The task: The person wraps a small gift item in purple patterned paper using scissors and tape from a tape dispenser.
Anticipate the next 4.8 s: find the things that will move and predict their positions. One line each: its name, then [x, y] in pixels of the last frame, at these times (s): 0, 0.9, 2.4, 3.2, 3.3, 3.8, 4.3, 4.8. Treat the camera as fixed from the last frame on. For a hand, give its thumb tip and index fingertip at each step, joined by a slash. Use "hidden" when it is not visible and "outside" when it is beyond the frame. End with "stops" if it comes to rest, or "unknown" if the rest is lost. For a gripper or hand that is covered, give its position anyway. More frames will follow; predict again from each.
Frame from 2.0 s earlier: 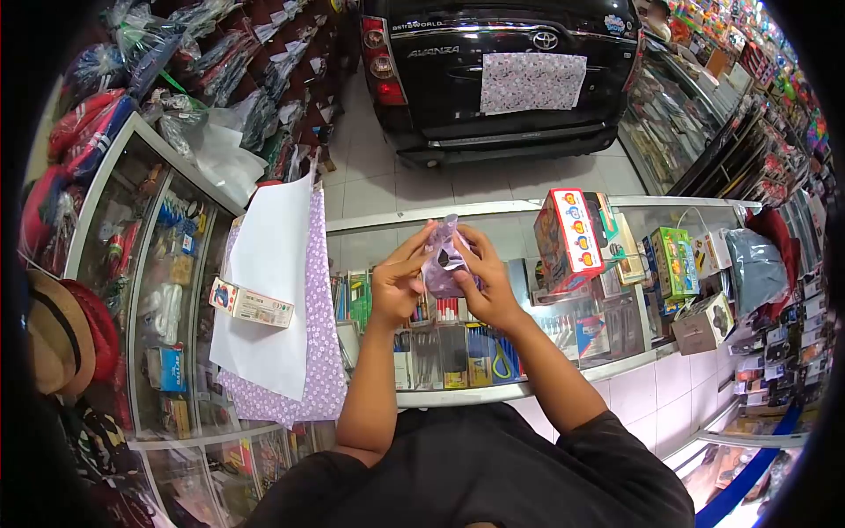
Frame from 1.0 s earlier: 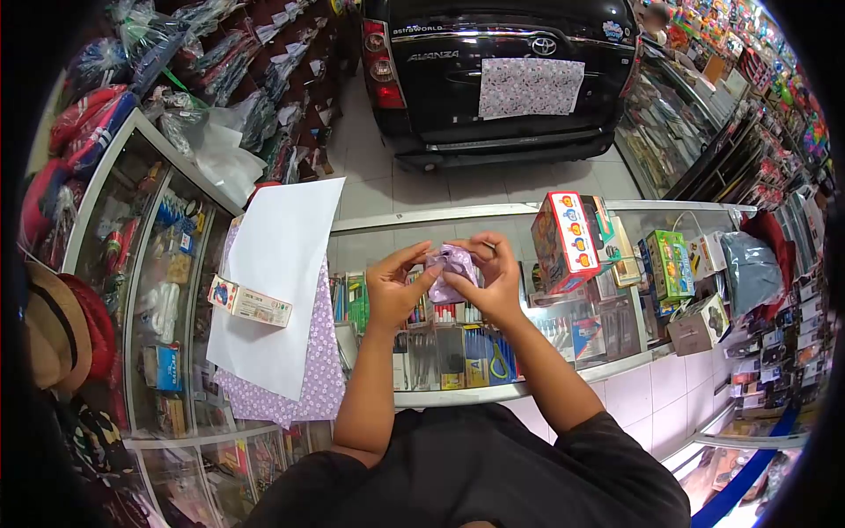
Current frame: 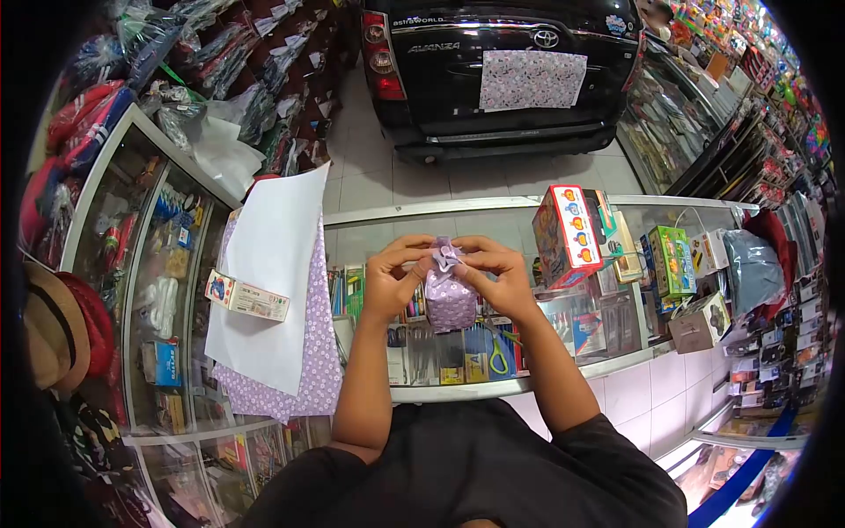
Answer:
small gift box in purple floral wrapping paper: [450, 292] [450, 301] [441, 297] [432, 306] [434, 298] [432, 287] [440, 291] [439, 293]
left hand: [434, 260]/[435, 250] [438, 282]/[440, 259] [419, 257]/[421, 247] [415, 281]/[414, 271] [422, 288]/[426, 267] [424, 270]/[431, 249] [432, 283]/[437, 256] [433, 278]/[432, 275]
right hand: [457, 269]/[453, 258] [454, 275]/[453, 266] [448, 290]/[439, 245] [428, 305]/[426, 262] [432, 299]/[434, 260] [432, 298]/[438, 272] [445, 281]/[448, 263] [447, 287]/[451, 277]

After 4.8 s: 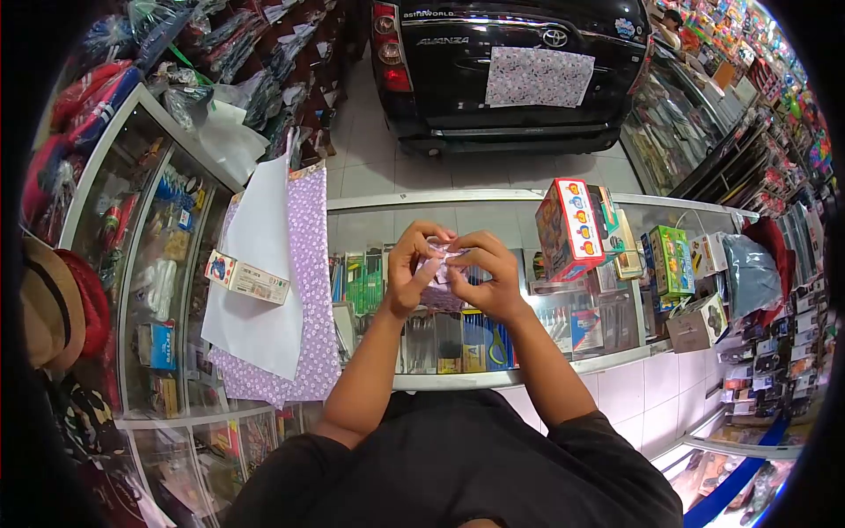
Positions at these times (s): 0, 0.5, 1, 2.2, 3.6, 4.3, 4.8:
small gift box in purple floral wrapping paper: [442, 279] [442, 275] [441, 276] [449, 262] [449, 265] [446, 257] [454, 268]
left hand: [438, 263]/[436, 261] [437, 267]/[424, 272] [434, 271]/[422, 265] [442, 242]/[433, 231] [442, 261]/[427, 224] [460, 292]/[427, 202] [473, 299]/[442, 206]
right hand: [450, 273]/[455, 263] [448, 276]/[454, 271] [440, 294]/[444, 279] [466, 245]/[472, 249] [474, 245]/[487, 229] [481, 275]/[463, 247] [477, 265]/[484, 250]

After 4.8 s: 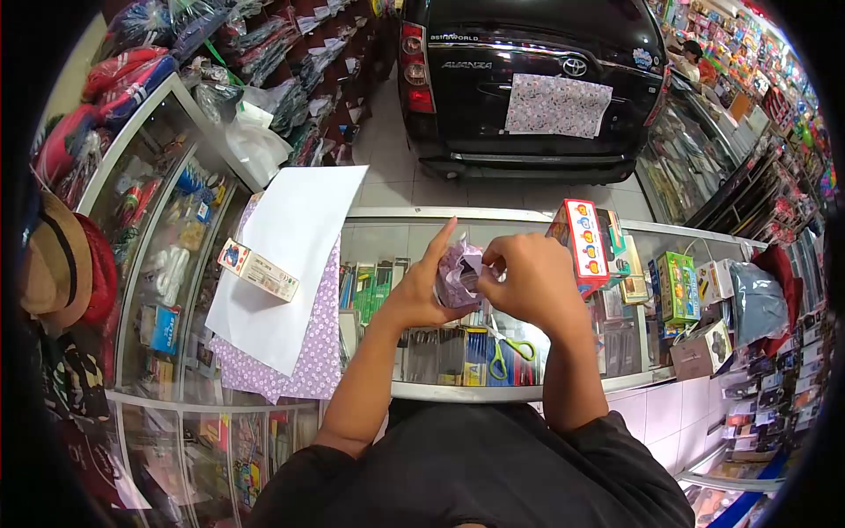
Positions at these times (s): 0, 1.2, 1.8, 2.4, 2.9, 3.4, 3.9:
small gift box in purple floral wrapping paper: [459, 277] [446, 260] [456, 280] [460, 289] [471, 287] stops
left hand: [477, 310]/[453, 217] [468, 277]/[418, 204] [437, 287]/[443, 254] [438, 298]/[417, 281] [443, 275]/[427, 273] [437, 282]/[432, 227] [461, 286]/[445, 262]
right hand: [482, 274]/[490, 261] [446, 273]/[450, 259] [479, 295]/[479, 275] [480, 288]/[483, 271] [485, 274]/[475, 255] [484, 262]/[481, 234] [477, 276]/[479, 257]

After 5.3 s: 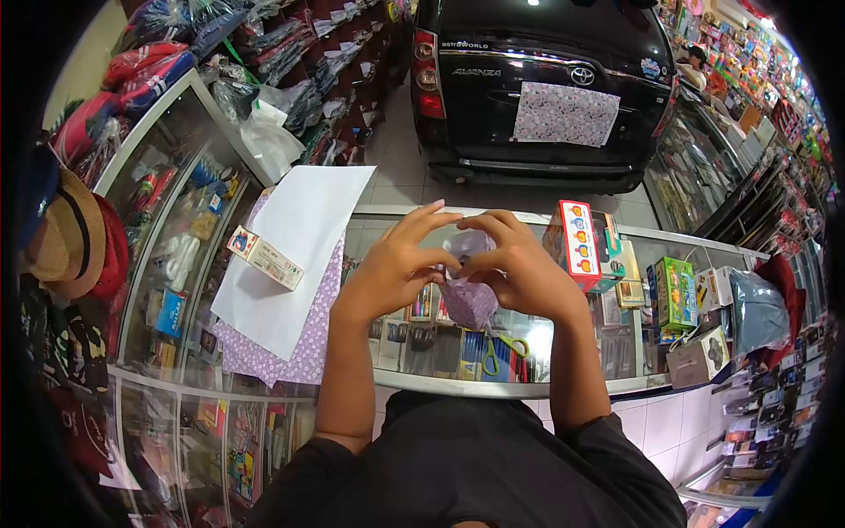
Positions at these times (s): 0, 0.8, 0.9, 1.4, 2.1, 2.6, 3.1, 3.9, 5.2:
small gift box in purple floral wrapping paper: [469, 286] [454, 287] [454, 287] [452, 286] [464, 303] [459, 308] [459, 295] [457, 293] [439, 295]
left hand: [438, 279]/[446, 269] [449, 293]/[418, 284] [452, 293]/[421, 290] [438, 290]/[423, 295] [428, 287]/[422, 273] [429, 273]/[422, 254] [439, 271]/[427, 235] [439, 269]/[447, 253] [424, 267]/[432, 255]
right hand: [481, 280]/[466, 271] [461, 285]/[465, 277] [459, 287]/[464, 277] [458, 282]/[457, 266] [474, 267]/[470, 242] [462, 289]/[464, 259] [463, 263]/[466, 257] [465, 259]/[471, 253] [435, 252]/[431, 242]

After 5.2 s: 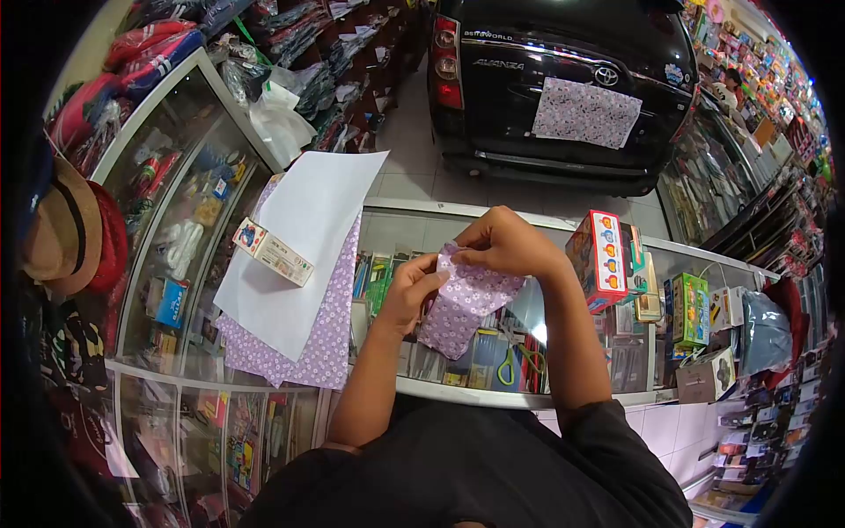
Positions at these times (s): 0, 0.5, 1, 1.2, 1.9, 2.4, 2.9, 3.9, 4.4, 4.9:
left hand: [448, 273]/[456, 259] [441, 278]/[447, 272] [432, 283]/[435, 269] [422, 291]/[417, 282] [434, 278]/[435, 267] [438, 265]/[442, 266] [437, 264]/[440, 263] [435, 275]/[439, 259] [432, 265]/[446, 264] [436, 271]/[443, 265]
right hand: [461, 259]/[457, 247] [464, 268]/[444, 252] [454, 283]/[439, 270] [452, 274]/[457, 275] [454, 277]/[455, 258] [460, 264]/[457, 253] [453, 273]/[455, 256] [459, 270]/[458, 254] [457, 268]/[458, 257] [461, 276]/[459, 269]

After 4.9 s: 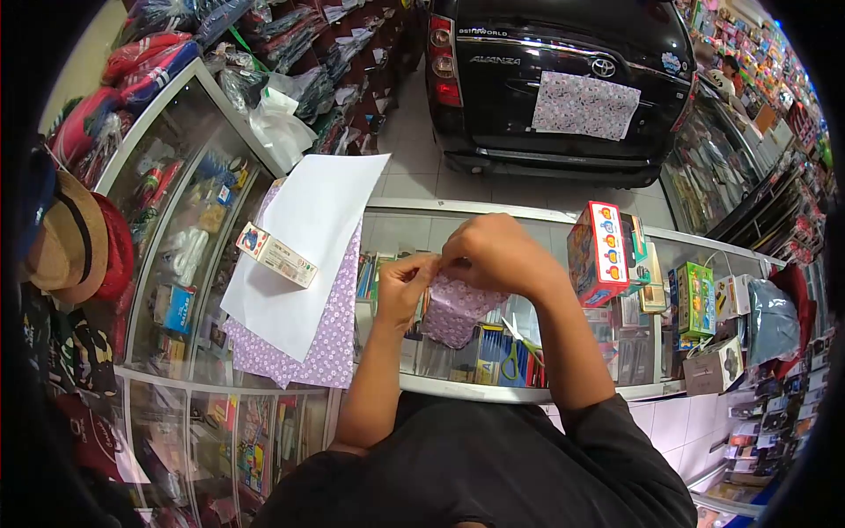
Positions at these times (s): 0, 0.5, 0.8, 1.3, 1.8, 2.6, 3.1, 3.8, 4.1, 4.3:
small gift box in purple floral wrapping paper: [458, 306] [455, 306] [465, 290] [482, 223] [524, 212] [520, 196] [509, 191] [505, 222] [494, 245] [483, 248]
left hand: [436, 267]/[443, 261] [438, 263]/[425, 270] [433, 250]/[426, 260] [432, 181]/[418, 212] [493, 185]/[494, 174] [481, 154]/[477, 145] [477, 151]/[476, 140] [475, 194]/[506, 170] [464, 203]/[487, 196] [463, 210]/[484, 206]
right hand: [460, 271]/[458, 265] [450, 273]/[453, 262] [471, 267]/[482, 254] [497, 194]/[485, 187] [536, 161]/[524, 163] [543, 150]/[537, 140] [538, 169]/[534, 147] [538, 205]/[526, 177] [531, 217]/[510, 194] [518, 226]/[503, 210]

